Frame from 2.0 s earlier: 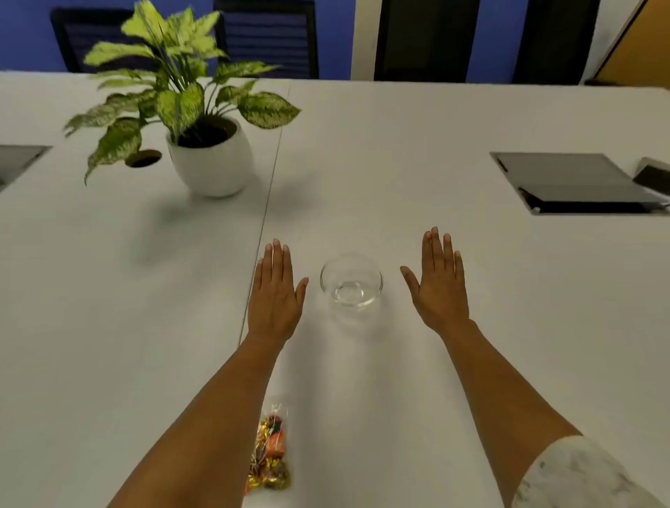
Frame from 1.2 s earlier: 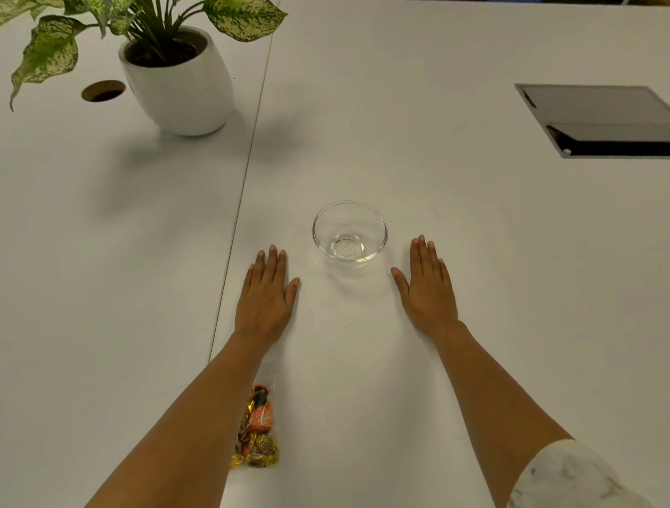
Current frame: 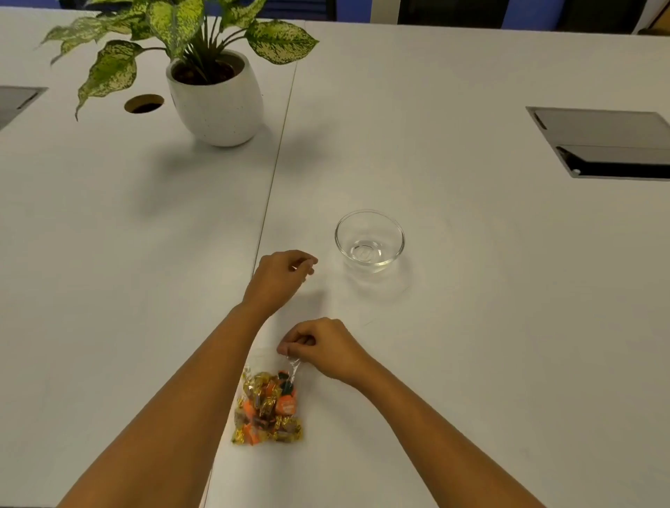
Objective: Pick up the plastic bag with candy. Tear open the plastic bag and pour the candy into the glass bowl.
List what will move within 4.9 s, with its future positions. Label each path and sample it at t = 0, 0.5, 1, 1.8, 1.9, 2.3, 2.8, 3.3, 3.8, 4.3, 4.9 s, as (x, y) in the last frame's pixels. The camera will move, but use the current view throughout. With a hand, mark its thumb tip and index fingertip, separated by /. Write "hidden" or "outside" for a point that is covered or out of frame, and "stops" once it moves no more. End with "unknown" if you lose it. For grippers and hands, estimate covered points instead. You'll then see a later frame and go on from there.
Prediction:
clear plastic bag: (269, 396) (334, 216) (346, 207) (357, 210) (356, 207) (356, 203) (354, 206) (354, 196) (365, 194) (381, 194) (396, 214)
bunch of wrapped candies: (268, 408) (334, 229) (346, 220) (359, 224) (358, 221) (358, 218) (353, 219) (346, 205) (367, 211) (389, 201) (404, 219)
left hand: (309, 258)/(316, 260) (340, 156)/(343, 168) (339, 170)/(338, 173) (351, 177)/(349, 176) (352, 175)/(346, 179) (346, 183)/(347, 179) (348, 184)/(344, 187) (332, 167)/(337, 169) (335, 153)/(334, 146) (365, 130)/(351, 150) (360, 199)/(359, 185)
right hand: (281, 345)/(281, 344) (343, 161)/(338, 162) (367, 158)/(372, 152) (364, 178)/(359, 179) (360, 180)/(358, 181) (357, 186)/(357, 188) (377, 183)/(376, 187) (392, 173)/(385, 185) (395, 201)/(369, 206) (416, 183)/(399, 186) (430, 204)/(417, 206)

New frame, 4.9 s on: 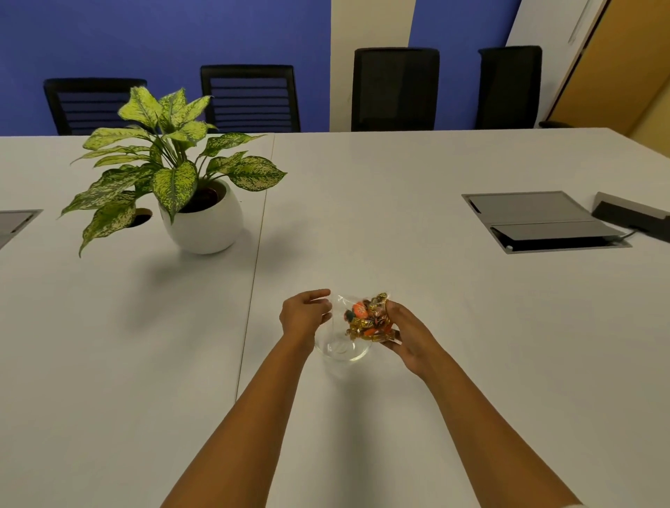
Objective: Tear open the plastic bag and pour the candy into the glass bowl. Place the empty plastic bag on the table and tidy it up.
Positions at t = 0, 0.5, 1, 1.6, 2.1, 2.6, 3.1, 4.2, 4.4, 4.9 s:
clear plastic bag: (360, 316) (354, 316) (345, 314) (342, 310) (345, 294) (350, 305) (344, 327) outside outside outside
bunch of wrapped candies: (368, 318) (362, 321) (346, 336) (340, 343) stops
left hand: (329, 307)/(327, 294) (327, 319)/(323, 306) (320, 325)/(314, 313) (322, 323)/(313, 313) (315, 298)/(312, 299) (313, 296)/(313, 296) (310, 315)/(309, 317) (272, 350)/(272, 352) stops
right hand: (387, 305)/(378, 305) (383, 302)/(382, 302) (365, 293)/(363, 293) (356, 287)/(353, 287) (373, 275)/(369, 273) (388, 285)/(382, 288) (375, 309)/(373, 310) (261, 463)/(261, 460) (256, 470)/(258, 465) outside/(250, 459)

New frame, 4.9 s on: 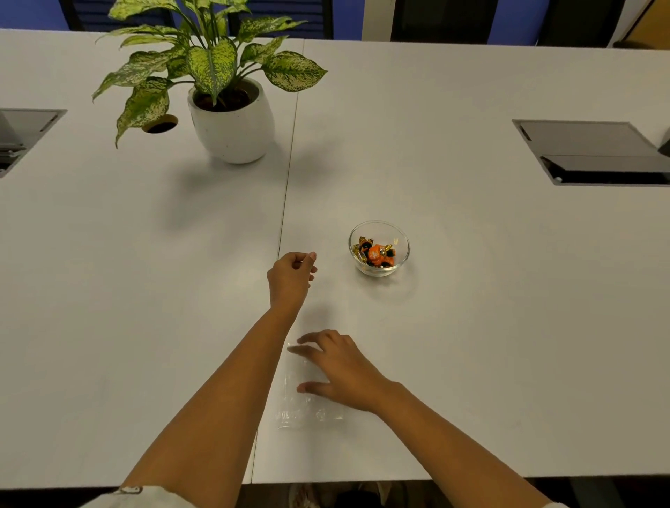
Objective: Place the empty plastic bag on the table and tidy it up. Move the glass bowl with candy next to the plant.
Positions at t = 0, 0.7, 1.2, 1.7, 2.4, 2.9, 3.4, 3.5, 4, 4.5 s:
bunch of wrapped candies: (374, 253) (374, 253) (374, 253) (375, 254) (327, 168) (300, 162) (296, 166) (296, 166) (295, 165) (296, 158)
small glass bowl: (379, 248) (379, 248) (379, 248) (380, 246) (329, 159) (301, 155) (297, 159) (297, 159) (297, 159) (298, 153)
left hand: (311, 252)/(309, 256) (318, 250)/(320, 249) (369, 272)/(349, 230) (375, 273)/(361, 231) (323, 181)/(310, 146) (296, 172)/(286, 145) (292, 178)/(283, 151) (293, 178)/(283, 151) (293, 177)/(275, 149) (294, 175)/(282, 148)
right hand: (295, 384)/(290, 345) (345, 294)/(345, 275) (385, 279)/(414, 235) (386, 276)/(398, 234) (337, 185)/(350, 150) (308, 175)/(319, 147) (304, 179)/(315, 151) (304, 179)/(315, 151) (304, 178)/(322, 151) (317, 166)/(327, 148)

